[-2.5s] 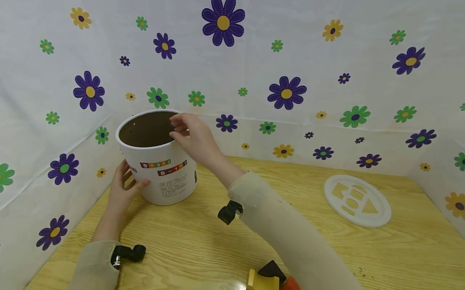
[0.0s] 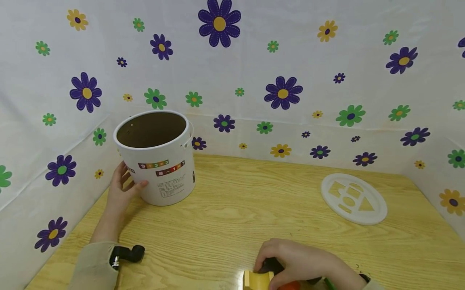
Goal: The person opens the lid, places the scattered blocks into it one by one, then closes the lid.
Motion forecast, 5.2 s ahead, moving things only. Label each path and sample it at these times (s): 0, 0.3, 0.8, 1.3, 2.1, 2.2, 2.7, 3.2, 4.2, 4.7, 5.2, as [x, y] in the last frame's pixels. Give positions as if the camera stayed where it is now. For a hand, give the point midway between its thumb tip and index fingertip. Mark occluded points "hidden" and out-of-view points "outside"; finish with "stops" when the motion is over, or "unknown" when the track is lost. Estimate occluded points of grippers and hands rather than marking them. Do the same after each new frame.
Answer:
dark triangular block: [270, 266] [272, 264] [268, 251] [250, 224] [204, 167] [196, 161] [175, 124] [169, 126] hidden hidden hidden
right hand: [262, 275] [263, 274] [260, 256] [242, 229] [196, 168] [190, 160] [168, 124] [162, 126] [194, 171] [227, 209] [240, 244]

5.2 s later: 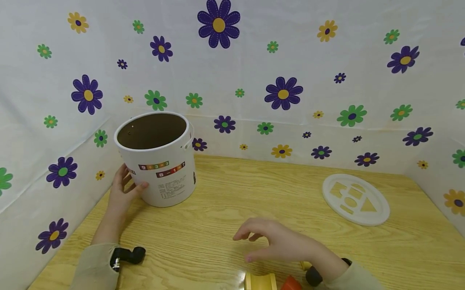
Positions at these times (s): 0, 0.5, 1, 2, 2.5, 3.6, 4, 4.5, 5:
yellow arch block: [260, 283] [260, 283] [260, 284] [248, 271] [235, 246] [204, 178] [186, 152] [173, 130] [164, 129]
right hand: [241, 246] [245, 272] [245, 278] [243, 260] [234, 235] [209, 167] [193, 143] [184, 123] [176, 121]

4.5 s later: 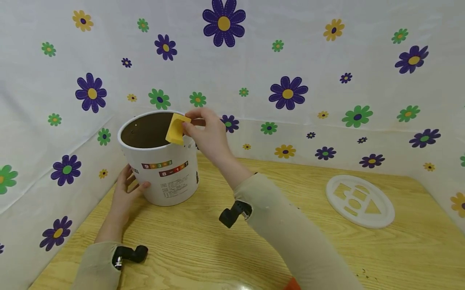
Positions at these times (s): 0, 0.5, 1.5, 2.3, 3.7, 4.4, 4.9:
red rectangular block: [293, 285] [293, 285] [293, 285] hidden [293, 286] [290, 287] [279, 286]
right hand: [187, 122] [179, 120] [184, 151] [224, 202] [289, 279] [289, 285] [280, 281]

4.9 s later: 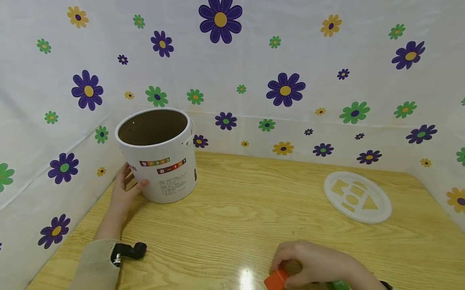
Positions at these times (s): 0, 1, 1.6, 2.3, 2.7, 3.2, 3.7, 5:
red rectangular block: [277, 280] [260, 273] [241, 256] [208, 186] [181, 151] [163, 129] [163, 135] hidden
right hand: [277, 276] [261, 269] [243, 251] [214, 185] [189, 152] [171, 129] [170, 127] [207, 172]

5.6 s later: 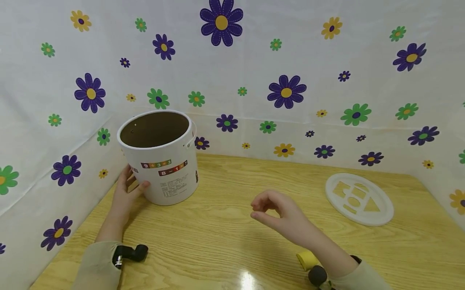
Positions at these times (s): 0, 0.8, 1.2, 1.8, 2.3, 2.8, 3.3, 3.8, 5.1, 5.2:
small yellow half-round block: [307, 259] [307, 259] [307, 259] [304, 259] [302, 259] [296, 257] [290, 251] [274, 233] [201, 159] [196, 154]
right hand: [253, 209] [288, 239] [299, 248] [299, 254] [295, 253] [292, 248] [289, 241] [275, 223] [204, 154] [200, 148]

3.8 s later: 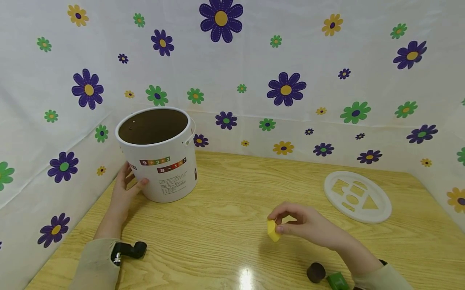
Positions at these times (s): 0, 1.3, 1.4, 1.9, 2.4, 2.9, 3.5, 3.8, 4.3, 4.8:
small yellow half-round block: [273, 230] [200, 156] [195, 151] [172, 126] [166, 130] hidden hidden hidden hidden hidden
right hand: [274, 220] [203, 151] [199, 145] [178, 123] [174, 126] [173, 134] [204, 167] [229, 184] [275, 209] [300, 238]

